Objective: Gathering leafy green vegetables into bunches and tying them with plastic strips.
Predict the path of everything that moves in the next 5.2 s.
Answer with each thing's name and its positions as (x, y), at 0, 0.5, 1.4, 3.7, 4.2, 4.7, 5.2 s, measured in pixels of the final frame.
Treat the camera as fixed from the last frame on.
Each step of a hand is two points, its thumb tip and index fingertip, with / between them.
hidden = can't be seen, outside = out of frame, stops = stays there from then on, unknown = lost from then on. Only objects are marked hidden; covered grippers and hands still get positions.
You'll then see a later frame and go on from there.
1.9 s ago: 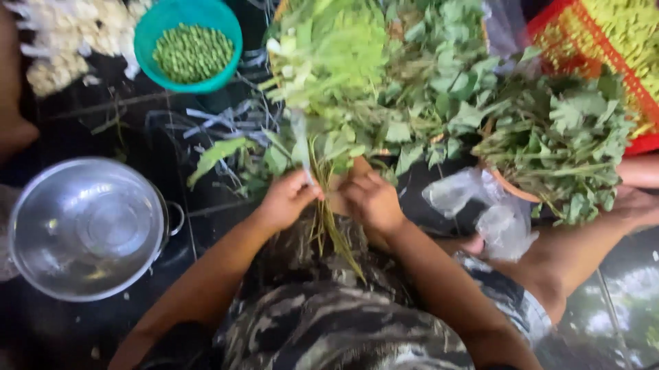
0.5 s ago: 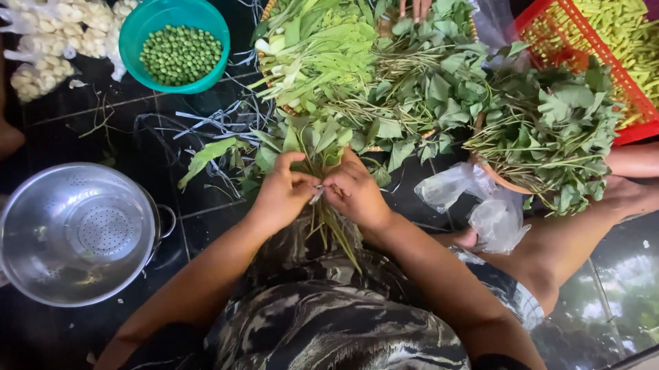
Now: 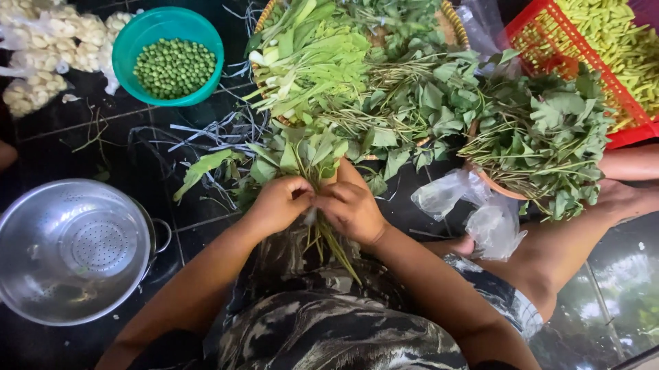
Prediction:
bunch of leafy greens: (309, 173) (318, 173) (409, 22) stops
pale plastic tying strip: (312, 209) (327, 194) (380, 27) (380, 27) hidden hidden hidden
bunch of leafy greens: hidden hidden hidden hidden (495, 152) (298, 172) (295, 177)
pale plastic tying strip: hidden hidden hidden (221, 106) (330, 196) (316, 200) (294, 207)
left hand: (310, 198)/(311, 193) (309, 183)/(309, 177) (306, 157)/(308, 158) (223, 121)/(224, 124) (314, 196)/(321, 195) (302, 210)/(290, 204) (282, 210)/(296, 200)
right hand: (320, 203)/(314, 201) (318, 219)/(326, 197) (390, 91)/(383, 76) unknown

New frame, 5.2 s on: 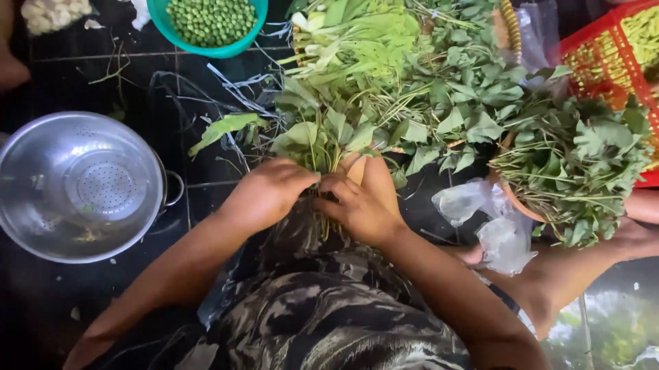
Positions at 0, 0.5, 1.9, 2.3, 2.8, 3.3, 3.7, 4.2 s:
bunch of leafy greens: (321, 152) (326, 153) (334, 151) (328, 153) (335, 152) (332, 148) stops
pale plastic tying strip: (317, 183) (354, 157) (345, 171) (334, 152) (329, 159) (326, 163) (328, 164) (311, 164)
left hand: (304, 183)/(321, 175) (338, 173)/(352, 152) (342, 176)/(338, 174) (335, 171)/(334, 173) (335, 166)/(337, 166) (334, 178)/(338, 173) (328, 173)/(335, 174) (320, 167)/(323, 176)
right hand: (328, 207)/(311, 201) (331, 213)/(315, 206) (358, 174)/(356, 173) (353, 167)/(353, 150) (346, 186)/(346, 175) (342, 176)/(347, 176) (337, 180)/(344, 165) (353, 173)/(351, 173)

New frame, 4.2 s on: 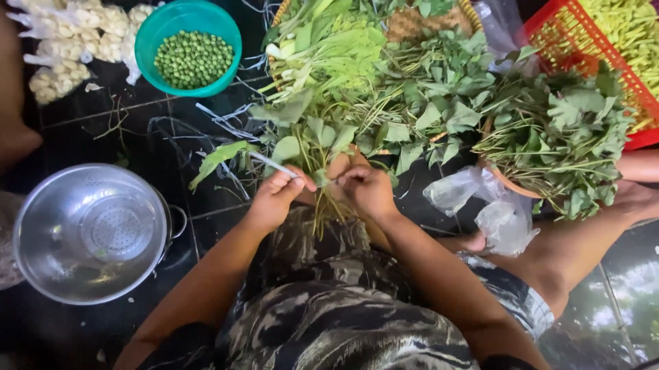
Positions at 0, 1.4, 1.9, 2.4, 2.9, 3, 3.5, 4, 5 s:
bunch of leafy greens: (317, 154) (317, 147) (320, 150) (318, 153) (316, 140) (321, 125) outside outside outside
pale plastic tying strip: (299, 176) (324, 182) (328, 189) (322, 188) (325, 174) (341, 161) (385, 23) hidden hidden
left hand: (305, 176)/(310, 184) (313, 187)/(315, 157) (322, 186)/(324, 157) (304, 182)/(306, 157) (307, 174)/(298, 143) (305, 158)/(292, 128) (303, 154)/(302, 144) (299, 141)/(300, 134) (319, 120)/(324, 115)
right hand: (342, 178)/(340, 178) (323, 183)/(324, 177) (331, 183)/(330, 181) (346, 190)/(342, 195) (320, 188)/(331, 176) (329, 176)/(338, 166) (372, 35)/(375, 47) (395, 37)/(394, 29) (411, 55)/(408, 52)

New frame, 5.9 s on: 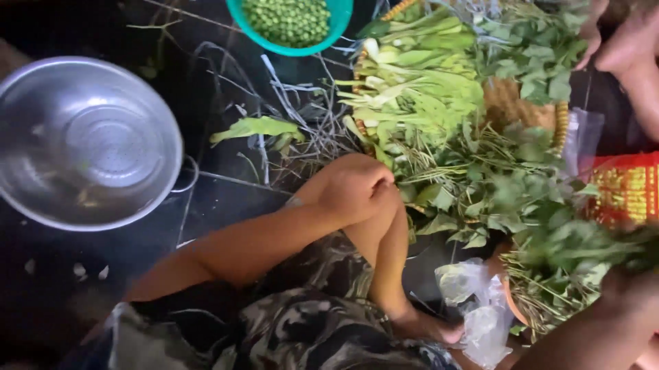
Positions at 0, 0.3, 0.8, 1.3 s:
bunch of leafy greens: (582, 236) (522, 262) (472, 297) (552, 278)
pale plastic tying strip: hidden hidden (284, 52) (429, 139)
left hand: (382, 189)/(387, 184) (361, 158)/(362, 147) (316, 84)/(315, 87) (403, 151)/(412, 149)
right hand: (658, 236)/(654, 227) (558, 259)/(555, 233) (499, 296)/(490, 308) (542, 303)/(542, 280)

